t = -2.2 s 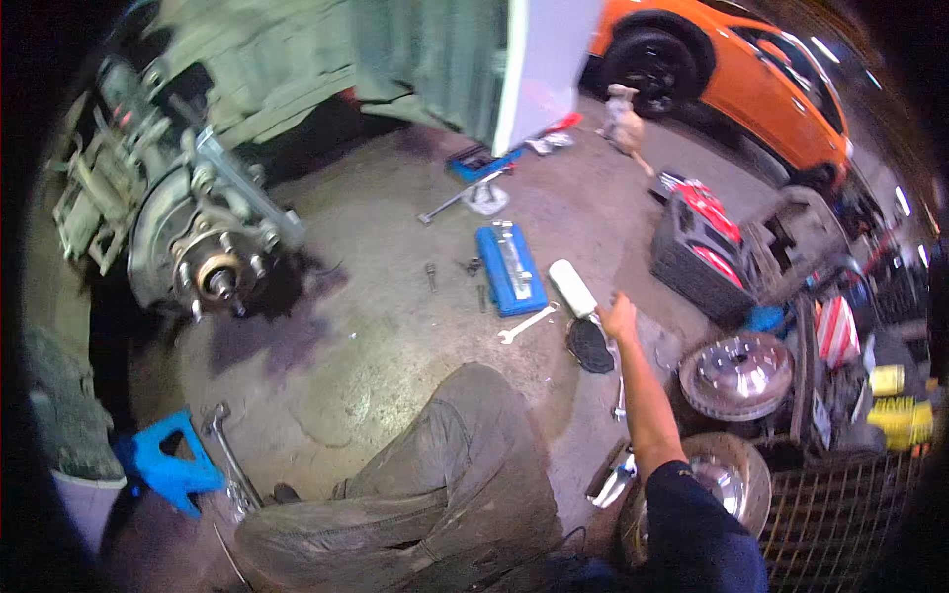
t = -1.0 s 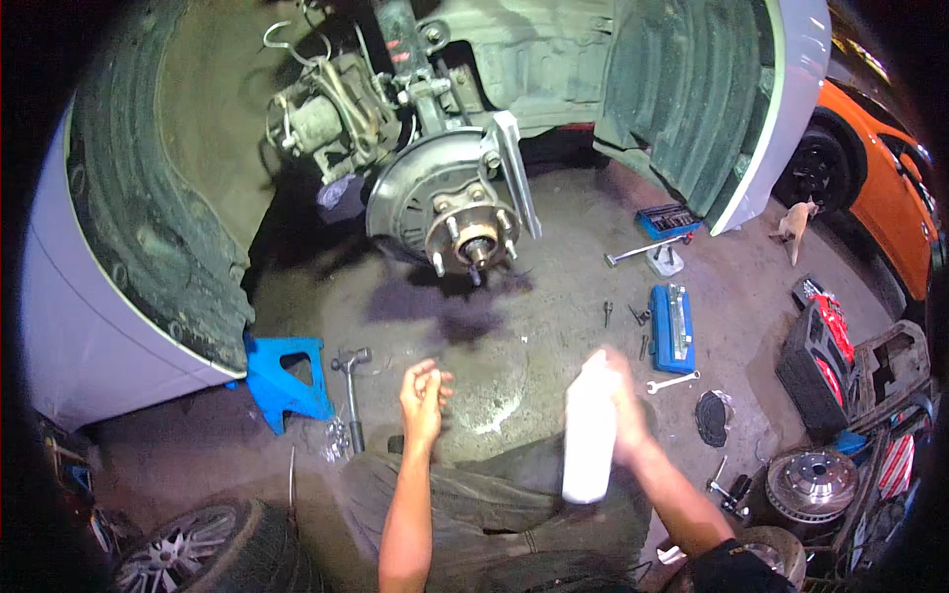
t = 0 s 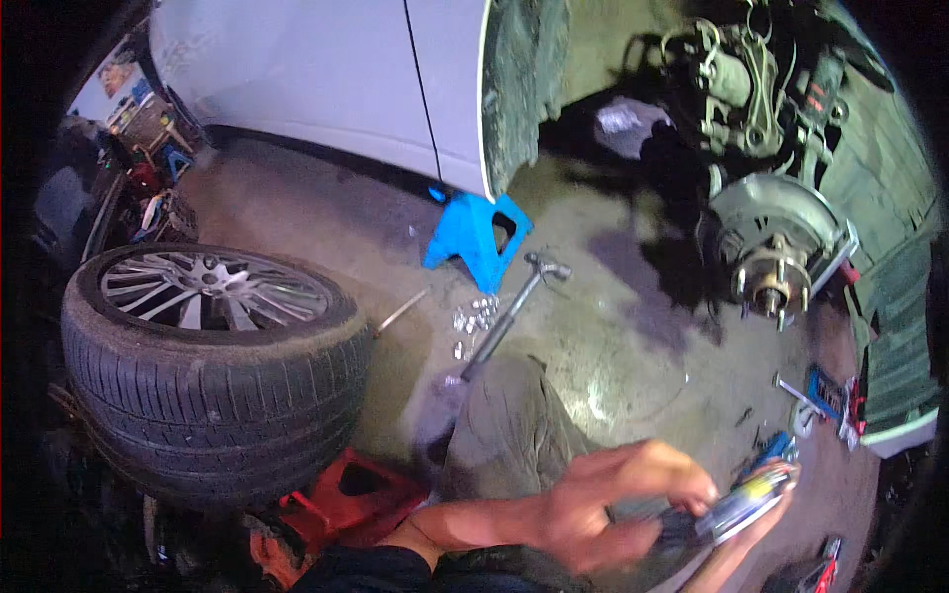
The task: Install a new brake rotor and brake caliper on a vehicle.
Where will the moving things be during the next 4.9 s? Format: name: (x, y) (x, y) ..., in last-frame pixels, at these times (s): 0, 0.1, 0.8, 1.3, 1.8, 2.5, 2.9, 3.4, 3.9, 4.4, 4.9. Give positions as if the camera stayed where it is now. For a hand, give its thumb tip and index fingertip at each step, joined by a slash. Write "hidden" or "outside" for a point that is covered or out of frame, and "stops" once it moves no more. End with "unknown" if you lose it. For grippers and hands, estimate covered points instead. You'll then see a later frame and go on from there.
white aerosol spray can: (746, 503) (730, 507) (817, 572) (811, 527) (790, 478) (764, 418) (768, 461) (693, 467) (718, 497) (751, 442) (727, 456)
left hand: (692, 513)/(711, 485) outside (494, 320)/(510, 316) (496, 374)/(491, 366) (479, 397)/(473, 386) (761, 222)/(735, 198) (777, 188)/(758, 183) (774, 194)/(763, 188) (773, 185)/(765, 177) (768, 166)/(755, 158) (702, 274)/(692, 273)
right hand: (769, 486)/(770, 466) (741, 496)/(745, 463) (857, 552)/(863, 525) (846, 485)/(868, 467) (817, 422)/(817, 412) (776, 384)/(776, 368) (789, 405)/(799, 388) (748, 423)/(767, 414) (740, 459)/(742, 446) (763, 433)/(755, 419) (731, 433)/(748, 436)

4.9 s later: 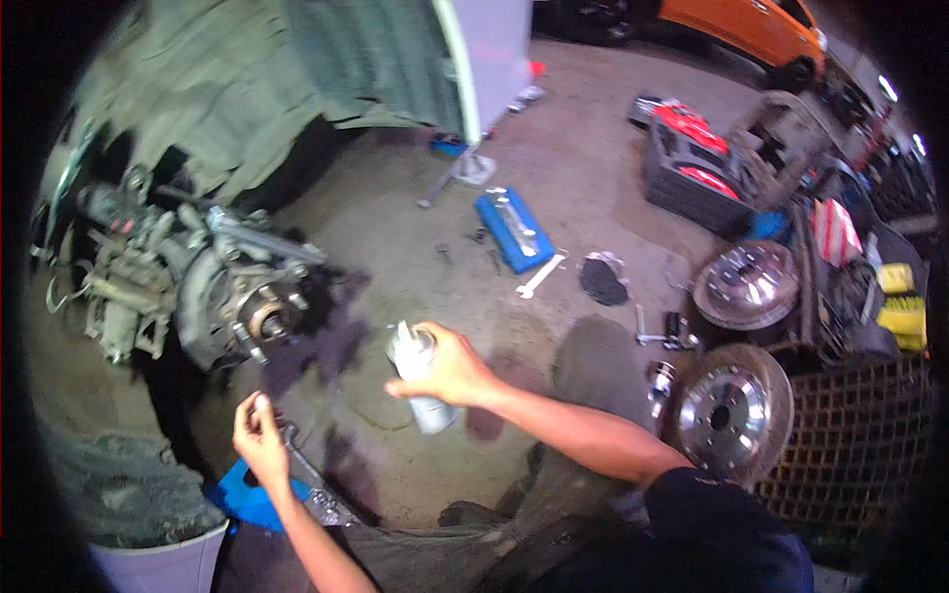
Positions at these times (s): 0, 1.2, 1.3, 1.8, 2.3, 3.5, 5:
white aerosol spray can: (421, 381) (436, 389) (432, 390) (419, 350) (361, 375) (357, 365) (317, 374)
left hand: (260, 397)/(264, 397) (446, 396)/(449, 388) (447, 391)/(428, 376) (356, 416)/(333, 417) (317, 423)/(310, 437) (291, 424)/(292, 442) (293, 429)/(293, 450)
right hand: (397, 379)/(412, 342) (404, 369)/(414, 315) (405, 376)/(410, 331) (401, 346)/(392, 282) (345, 368)/(326, 309) (340, 360)/(331, 293) (298, 371)/(290, 300)

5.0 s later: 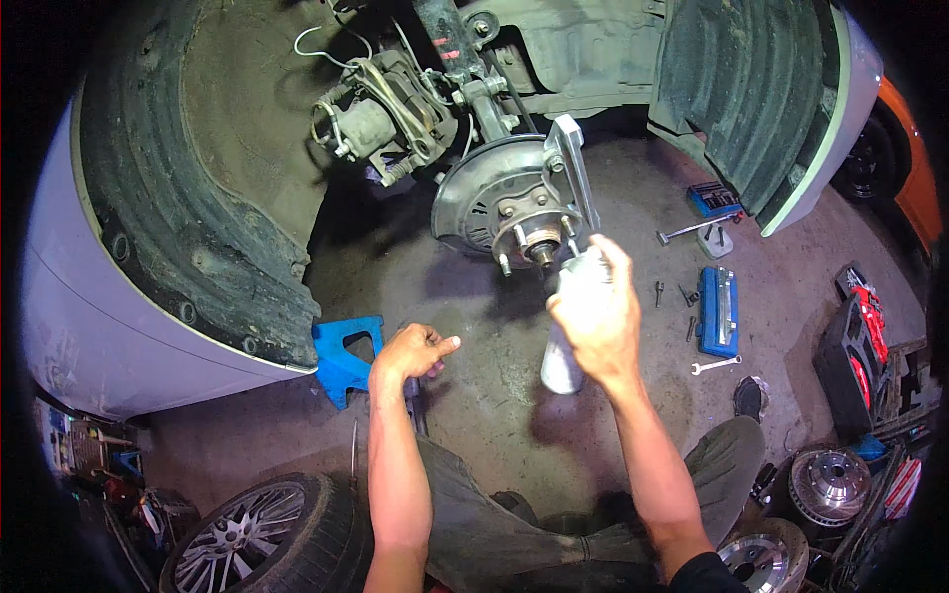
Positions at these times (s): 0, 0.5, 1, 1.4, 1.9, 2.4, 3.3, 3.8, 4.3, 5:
white aerosol spray can: (572, 323) (544, 329) (533, 333) (542, 348) (577, 347) (608, 333) (617, 331) (632, 324) (642, 313) (613, 310)
right hand: (558, 308)/(594, 247) (534, 332)/(544, 265) (531, 335)/(533, 271) (537, 351)/(541, 294) (571, 325)/(608, 277) (590, 319)/(614, 254) (601, 311)/(622, 245) (618, 305)/(646, 241) (632, 289)/(665, 222) (592, 294)/(616, 214)

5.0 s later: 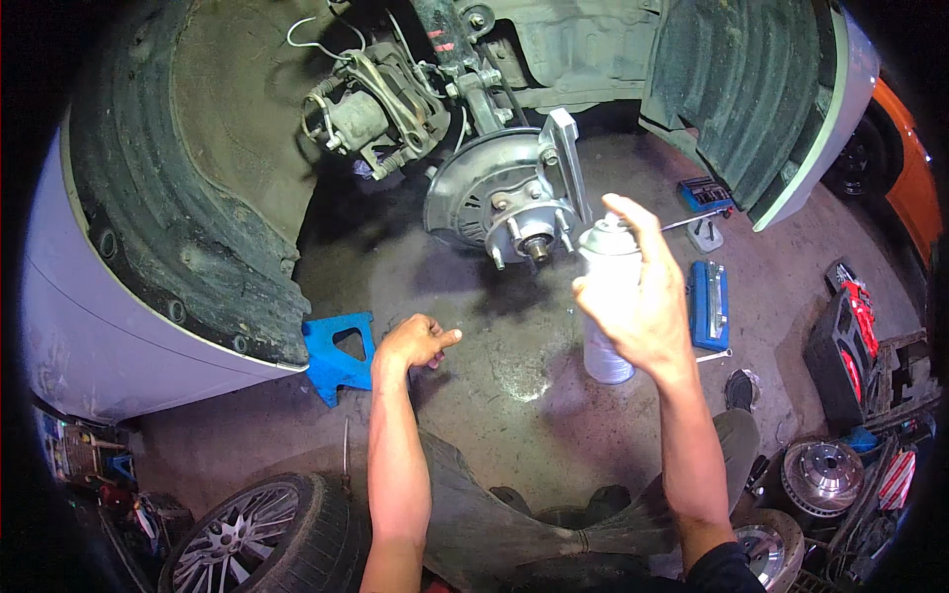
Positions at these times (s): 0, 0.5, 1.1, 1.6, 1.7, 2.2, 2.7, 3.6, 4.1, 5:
white aerosol spray can: (609, 302) (589, 311) (558, 316) (511, 330) (520, 342) (536, 359) (557, 354) (578, 347) (594, 321) (600, 334)
left hand: (459, 333)/(438, 348) (456, 334)/(436, 348) (457, 334)/(435, 348) (452, 336)/(430, 349) (452, 336)/(430, 349) (442, 336)/(425, 348) (440, 337)/(424, 350) (446, 337)/(427, 347) (446, 336)/(427, 347) (453, 334)/(433, 344)
right hand: (588, 287)/(613, 207) (568, 295)/(588, 215) (539, 303)/(554, 228) (501, 331)/(506, 262) (508, 342)/(512, 278) (523, 343)/(540, 291) (540, 347)/(565, 296) (564, 328)/(591, 278) (582, 306)/(611, 251) (582, 328)/(597, 267)

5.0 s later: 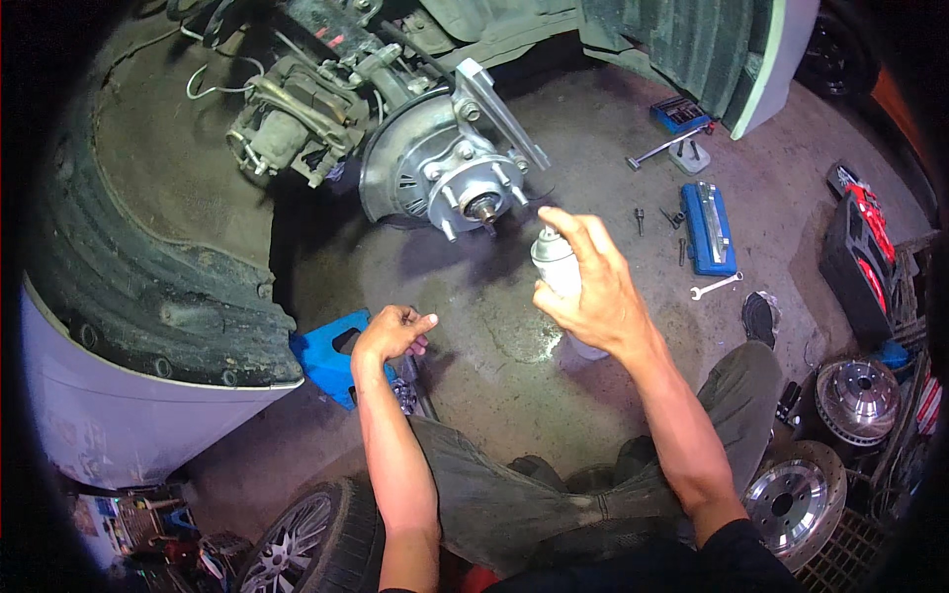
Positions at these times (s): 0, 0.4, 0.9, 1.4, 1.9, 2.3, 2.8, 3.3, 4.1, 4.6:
white aerosol spray can: (568, 291) (575, 307) (545, 301) (511, 301) (524, 300) (583, 281) (557, 290) (570, 266) (587, 294) (554, 281)
right hand: (549, 287)/(548, 218) (554, 288)/(550, 223) (524, 284)/(520, 210) (501, 309)/(480, 249) (516, 312)/(490, 256) (565, 264)/(588, 198) (537, 275)/(568, 212) (553, 250)/(575, 185) (565, 273)/(583, 215) (528, 266)/(534, 189)

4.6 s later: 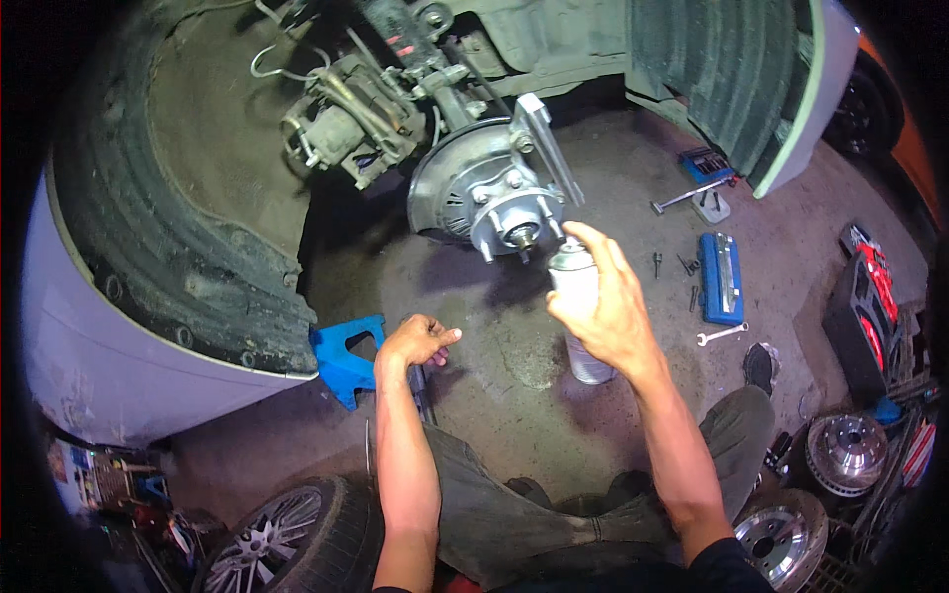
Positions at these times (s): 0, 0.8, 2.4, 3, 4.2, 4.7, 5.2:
white aerosol spray can: (583, 311) (534, 328) (568, 319) (551, 318) (566, 311) (535, 324) (543, 334)
left hand: (461, 331)/(444, 345) (458, 334)/(443, 345) (443, 338)/(430, 348) (444, 336)/(431, 346) (465, 332)/(447, 344) stops
right hand: (560, 295)/(575, 225) (522, 326)/(520, 270) (564, 287)/(598, 251) (533, 324)/(535, 275) (550, 293)/(574, 231) (524, 309)/(528, 250) (528, 322)/(530, 264)

